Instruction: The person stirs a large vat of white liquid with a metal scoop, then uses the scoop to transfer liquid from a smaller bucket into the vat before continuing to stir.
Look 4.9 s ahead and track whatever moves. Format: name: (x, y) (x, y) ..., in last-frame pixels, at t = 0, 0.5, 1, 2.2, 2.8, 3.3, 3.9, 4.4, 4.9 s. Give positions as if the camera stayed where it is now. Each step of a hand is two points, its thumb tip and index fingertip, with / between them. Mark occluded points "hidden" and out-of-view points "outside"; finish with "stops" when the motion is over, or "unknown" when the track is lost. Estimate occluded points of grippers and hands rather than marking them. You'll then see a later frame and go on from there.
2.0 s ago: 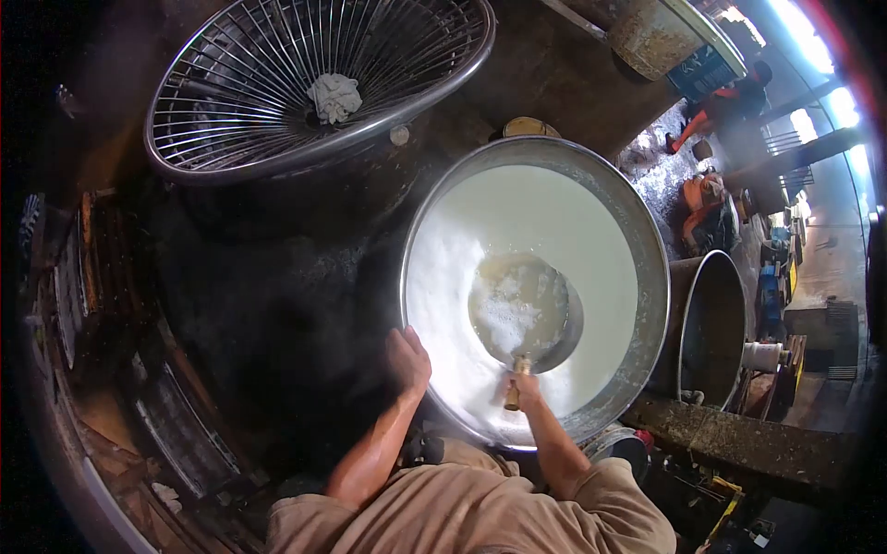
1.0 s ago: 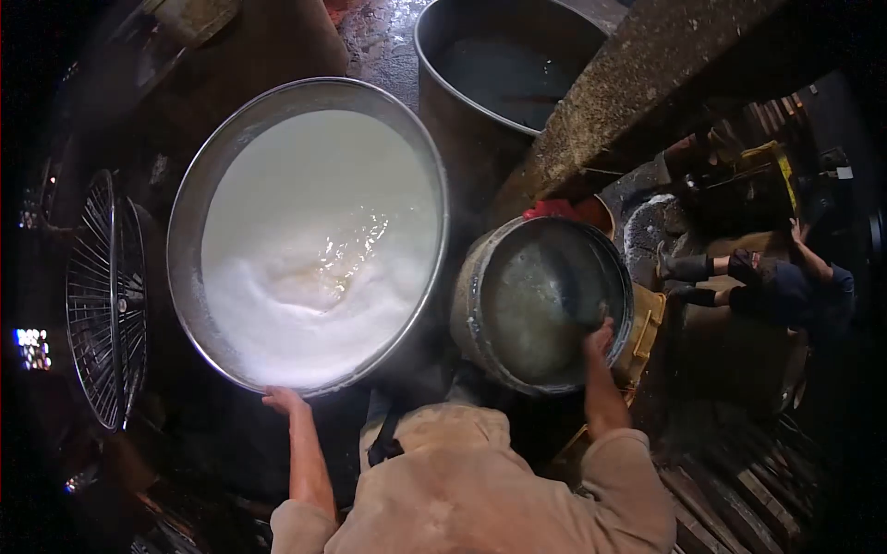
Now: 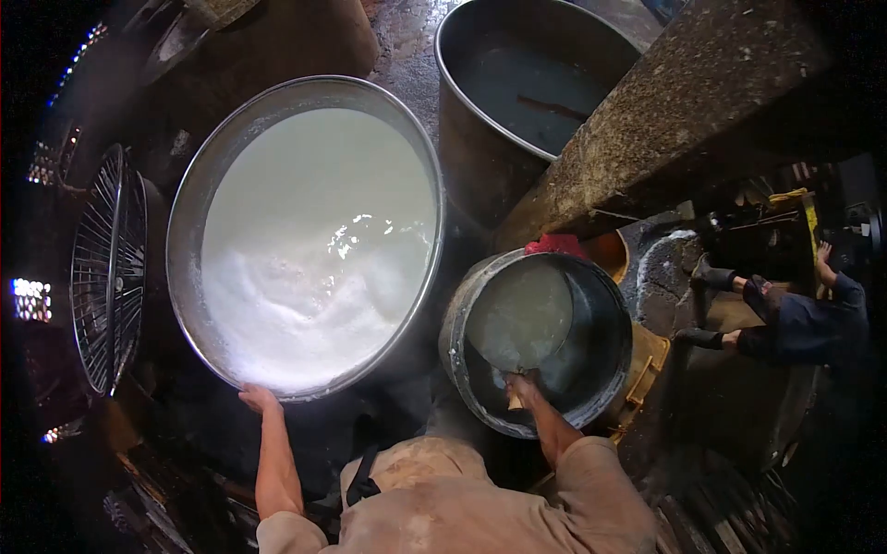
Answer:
metal scoop with wooden handle: (520, 319) (547, 342) (425, 320) (294, 259) (525, 274) (564, 321) (520, 323) (530, 322) (536, 345)
left hand: (241, 378)/(245, 387) (244, 376)/(251, 381) (205, 349)/(217, 345) (204, 351)/(212, 356) (205, 352)/(215, 354) (247, 380)/(256, 389) (245, 379)/(249, 392) (246, 379)/(253, 388) (250, 376)/(260, 382)
right hand: (506, 372)/(509, 372) (554, 416)/(560, 417) (457, 410)/(464, 412) (310, 316)/(315, 314) (529, 343)/(544, 346) (568, 356)/(574, 359) (487, 365)/(488, 363) (527, 386)/(529, 386) (557, 423)/(560, 424)

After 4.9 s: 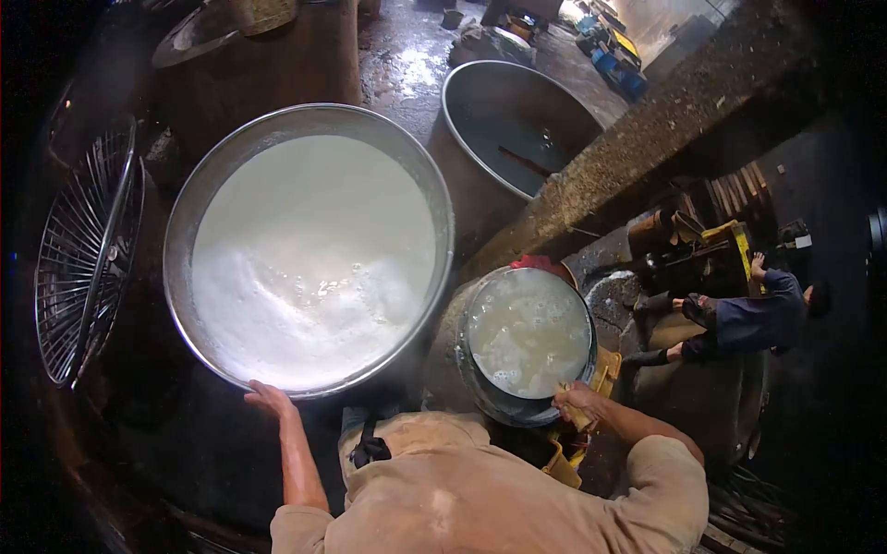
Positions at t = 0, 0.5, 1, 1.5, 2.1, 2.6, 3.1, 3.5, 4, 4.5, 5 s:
metal scoop with wooden handle: (529, 335) (366, 297) (273, 267) (287, 266) (348, 252) (396, 192) (198, 206) (206, 234) (263, 289) (326, 323) (366, 218)
left hand: (250, 377)/(256, 387) (201, 345)/(203, 350) (200, 346)/(207, 354) (200, 345)/(207, 353) (198, 341)/(204, 349) (199, 343)/(205, 350) (187, 307)/(186, 309) (191, 309)/(192, 314) (189, 309)/(189, 313) (188, 309)/(188, 315) (194, 330)/(195, 333)
right hand: (554, 398)/(557, 398) (399, 372)/(404, 372) (287, 326)/(289, 325) (296, 321)/(299, 319) (376, 295)/(378, 296) (438, 251)/(451, 242) (224, 219)/(231, 196) (221, 237)/(228, 225) (282, 295)/(290, 286) (357, 331)/(367, 320) (401, 249)/(413, 228)

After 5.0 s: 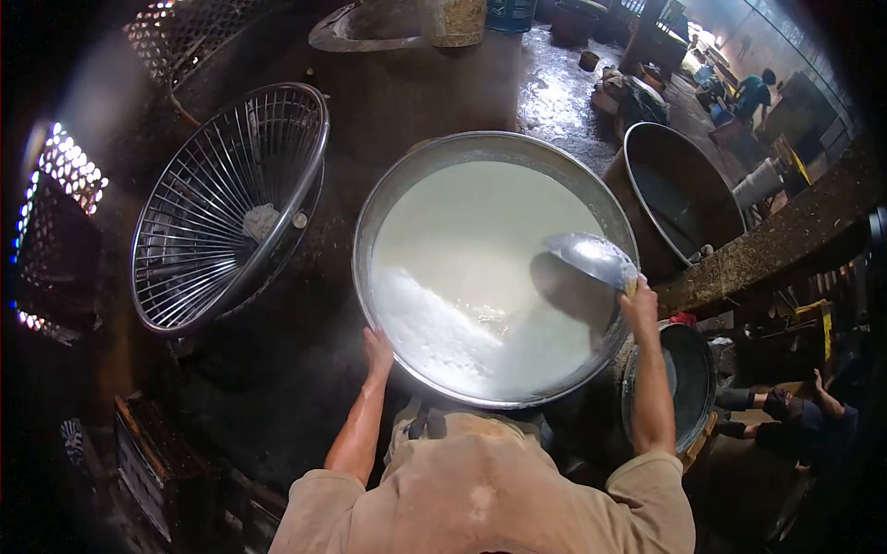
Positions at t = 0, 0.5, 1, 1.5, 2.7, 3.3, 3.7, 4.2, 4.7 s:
metal scoop with wooden handle: (595, 260) (538, 287) (465, 319) (423, 279) (508, 334) (588, 289) (556, 270) (489, 312) (436, 321)
left hand: (379, 322)/(373, 324) (378, 323)/(368, 326) (367, 305)/(361, 302) (376, 307)/(370, 297) (378, 307)/(363, 294) (376, 312)/(359, 303) (375, 312)/(358, 303) (377, 311)/(362, 304) (364, 291)/(368, 293)
right hand: (622, 293)/(631, 277) (566, 309)/(574, 302) (495, 346)/(500, 339) (476, 316)/(484, 293) (536, 339)/(542, 342) (627, 323)/(626, 305) (587, 294)/(588, 288) (521, 338)/(525, 334) (479, 355)/(486, 339)

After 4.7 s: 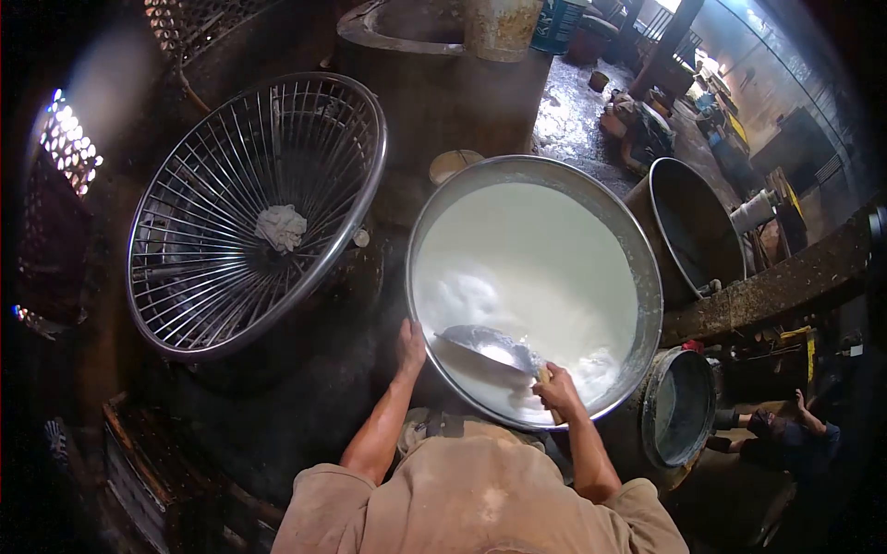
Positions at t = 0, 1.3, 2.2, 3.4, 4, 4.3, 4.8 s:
metal scoop with wooden handle: (492, 349) (539, 358) (614, 296) (488, 333) (483, 270) (502, 313) (551, 371)
left hand: (416, 316)/(415, 316) (419, 318)/(407, 314) (420, 330)/(410, 323) stops
right hand: (536, 383)/(540, 367) (564, 362)/(567, 365) (644, 320)/(648, 308) (534, 374)/(536, 352) (515, 285)/(520, 278) (534, 320)/(538, 319) (582, 382)/(584, 377)

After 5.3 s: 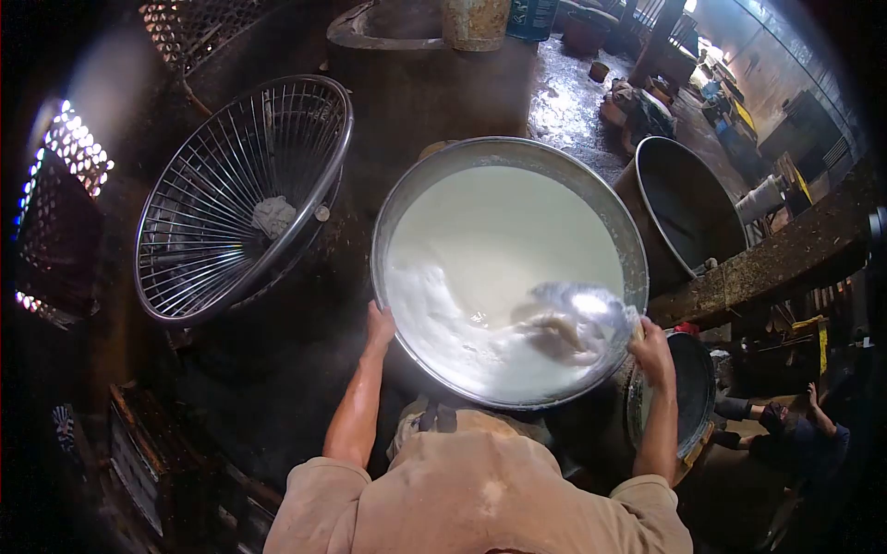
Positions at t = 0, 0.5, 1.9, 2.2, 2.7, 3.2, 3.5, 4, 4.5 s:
metal scoop with wooden handle: (589, 307) (547, 289) (441, 226) (462, 274) (512, 338) (565, 343) (590, 270) (519, 306) (456, 325)
right hand: (634, 340)/(632, 322) (580, 313)/(580, 308) (478, 241)/(480, 233) (492, 285)/(498, 281) (538, 352)/(542, 347) (616, 361)/(613, 343) (620, 300)/(623, 285) (552, 330)/(553, 326) (491, 356)/(495, 346)

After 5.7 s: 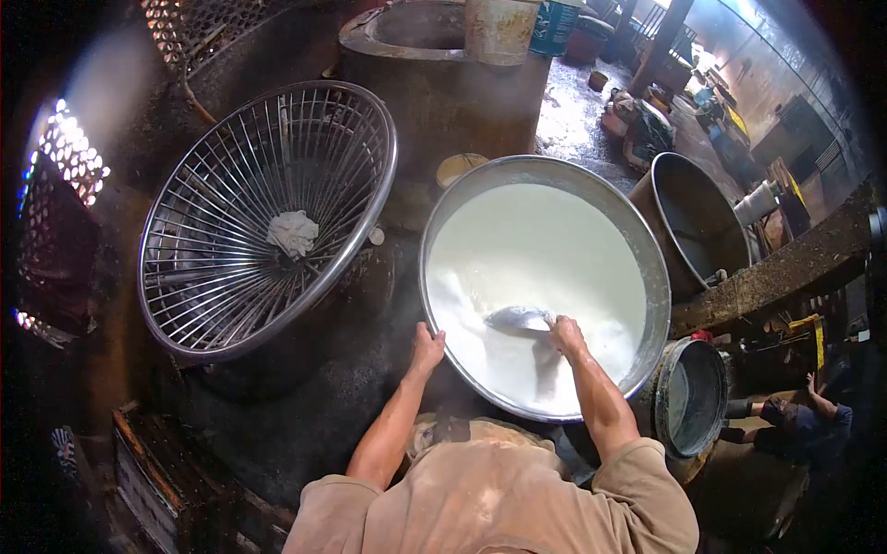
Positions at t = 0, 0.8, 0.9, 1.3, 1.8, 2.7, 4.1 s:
metal scoop with wooden handle: (521, 319) (599, 368) (615, 342) (597, 296) (542, 331) (496, 248) (604, 364)
right hand: (553, 327)/(554, 327) (648, 377)/(642, 362) (657, 365)/(653, 349) (625, 320)/(626, 312) (572, 357)/(572, 350) (542, 277)/(545, 254) (649, 378)/(645, 362)

